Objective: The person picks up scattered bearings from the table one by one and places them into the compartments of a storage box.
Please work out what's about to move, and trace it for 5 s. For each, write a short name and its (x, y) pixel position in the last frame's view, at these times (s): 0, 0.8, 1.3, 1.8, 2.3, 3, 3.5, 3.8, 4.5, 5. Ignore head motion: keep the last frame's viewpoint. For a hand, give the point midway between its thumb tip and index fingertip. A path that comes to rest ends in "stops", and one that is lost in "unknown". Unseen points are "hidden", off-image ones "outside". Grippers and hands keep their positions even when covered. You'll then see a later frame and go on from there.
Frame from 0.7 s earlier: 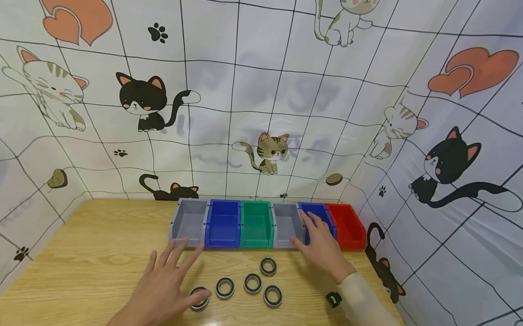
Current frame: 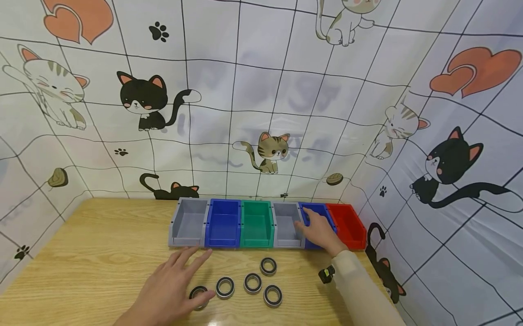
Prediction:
multicolored six-compartment storage box: (268, 225) (256, 226) (246, 229) (237, 232) stops
black and silver ring bearing: hidden hidden (173, 275) (173, 275) (174, 275) (176, 275) (176, 275) (175, 275) (174, 268) (165, 255)
left hand: (216, 272) (228, 272) (239, 270) (249, 269) (221, 274) (188, 279) (186, 278) (185, 278) (186, 272) (174, 257)
right hand: (304, 216) (294, 221) (285, 222) (277, 224) stops

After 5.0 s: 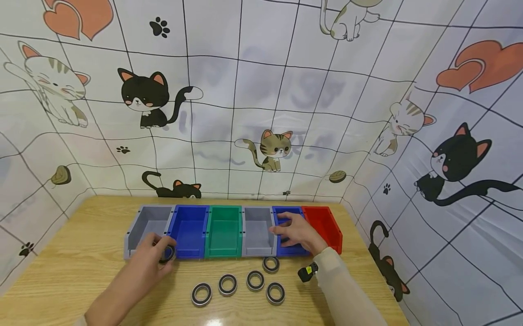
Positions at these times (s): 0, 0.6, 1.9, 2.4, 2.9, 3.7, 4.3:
black and silver ring bearing: (168, 253) (153, 236) (160, 231) (156, 235) stops
left hand: (177, 255) (161, 234) (161, 231) (160, 235) (167, 238) (212, 286) (215, 298)

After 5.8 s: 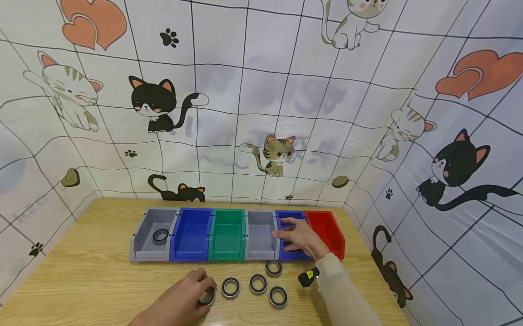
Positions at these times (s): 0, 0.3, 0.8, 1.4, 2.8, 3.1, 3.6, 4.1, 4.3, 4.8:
black and silver ring bearing: (206, 295) (207, 294) (205, 288) (196, 268) (199, 238) (201, 235) stops
left hand: (217, 301) (217, 300) (216, 291) (207, 273) (205, 236) (206, 234) (204, 236) (204, 233) (205, 232) (207, 236)

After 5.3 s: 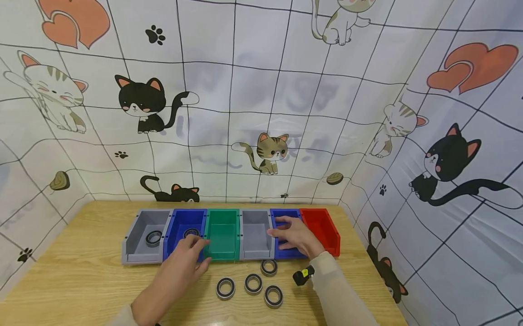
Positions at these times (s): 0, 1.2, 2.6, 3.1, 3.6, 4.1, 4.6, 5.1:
black and silver ring bearing: (225, 288) (227, 288) (228, 289) (229, 290) (228, 288) (228, 279) (228, 264) (226, 251)
left hand: (213, 252) (240, 289) (238, 295) (238, 295) (237, 292) (239, 281) (236, 268) (235, 253)

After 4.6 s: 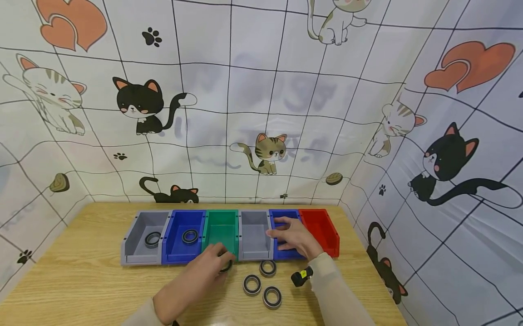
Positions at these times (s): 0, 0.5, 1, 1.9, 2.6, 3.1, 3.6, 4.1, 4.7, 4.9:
black and silver ring bearing: (226, 265) (225, 252) (226, 243) (227, 240) (228, 240) (228, 241) (228, 243) (228, 240) (223, 238) (223, 238)
left hand: (235, 269) (233, 253) (233, 245) (233, 238) (233, 237) (233, 237) (233, 237) (233, 235) (223, 223) (214, 220)

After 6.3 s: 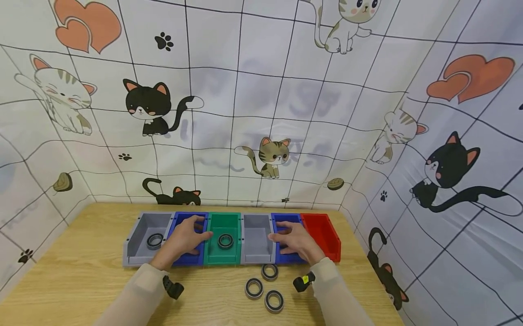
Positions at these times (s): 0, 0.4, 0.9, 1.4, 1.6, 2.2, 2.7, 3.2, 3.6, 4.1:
right hand: (276, 230) (276, 231) (277, 234) (267, 255) (259, 268) (248, 296) (250, 297) (249, 298) (248, 299) (248, 290)

